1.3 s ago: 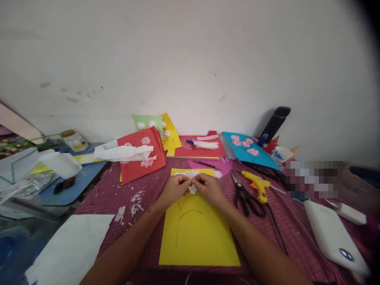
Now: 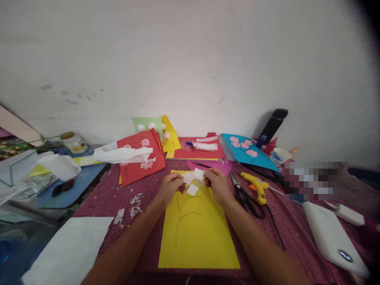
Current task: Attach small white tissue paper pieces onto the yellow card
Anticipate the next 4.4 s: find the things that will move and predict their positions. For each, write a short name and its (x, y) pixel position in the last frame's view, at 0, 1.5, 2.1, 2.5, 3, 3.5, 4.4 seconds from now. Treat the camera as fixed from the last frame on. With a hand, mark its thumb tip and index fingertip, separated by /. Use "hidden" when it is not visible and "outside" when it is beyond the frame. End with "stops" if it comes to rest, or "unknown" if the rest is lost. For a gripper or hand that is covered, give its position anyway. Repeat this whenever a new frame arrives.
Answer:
small stack of white tissue squares: (199, 174) (193, 180) (191, 181) (190, 184) stops
thin white tissue square: (188, 178) (159, 191) stops
left hand: (184, 180)/(183, 182) (153, 186)/(151, 189) (187, 186)/(189, 184) (189, 187)/(192, 186) (188, 187)/(191, 187) stops
right hand: (206, 173)/(206, 177) (199, 179)/(200, 184) (194, 182)/(196, 185) (192, 184)/(192, 187) stops

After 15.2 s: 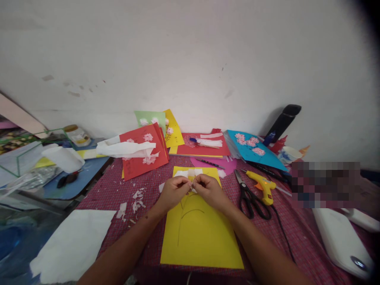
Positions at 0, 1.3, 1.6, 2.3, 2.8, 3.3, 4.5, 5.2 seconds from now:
small stack of white tissue squares: (192, 183) (191, 181) (191, 181) (192, 181) (192, 180) (192, 179) (199, 177) (197, 177)
thin white tissue square: hidden hidden hidden hidden hidden hidden (186, 177) (164, 187)
left hand: (190, 184)/(192, 187) (190, 182)/(190, 185) (188, 179)/(188, 183) (192, 183)/(192, 185) (189, 180)/(188, 183) (187, 179)/(187, 182) (182, 175)/(182, 179) (163, 191)/(161, 194)
right hand: (195, 183)/(197, 189) (196, 185)/(197, 189) (197, 184)/(199, 187) (193, 183)/(196, 187) (197, 182)/(198, 185) (198, 181)/(199, 185) (206, 178)/(204, 182) (203, 180)/(202, 183)

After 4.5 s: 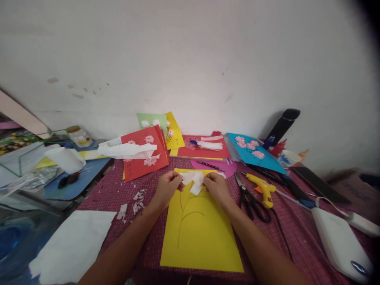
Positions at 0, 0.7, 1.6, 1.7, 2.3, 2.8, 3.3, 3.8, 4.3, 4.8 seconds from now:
small stack of white tissue squares: (199, 179) (197, 179) (195, 184) stops
thin white tissue square: (186, 179) (165, 189) stops
left hand: (182, 177)/(183, 181) (163, 193)/(162, 196) (192, 190)/(195, 186) (192, 189)/(196, 186) (190, 187)/(193, 188) (191, 187)/(192, 189) (192, 188)/(193, 188) (190, 187)/(192, 188) stops
right hand: (206, 181)/(204, 184) (203, 182)/(203, 185) (197, 184)/(197, 188) (196, 183)/(196, 189) (194, 186)/(194, 190) stops

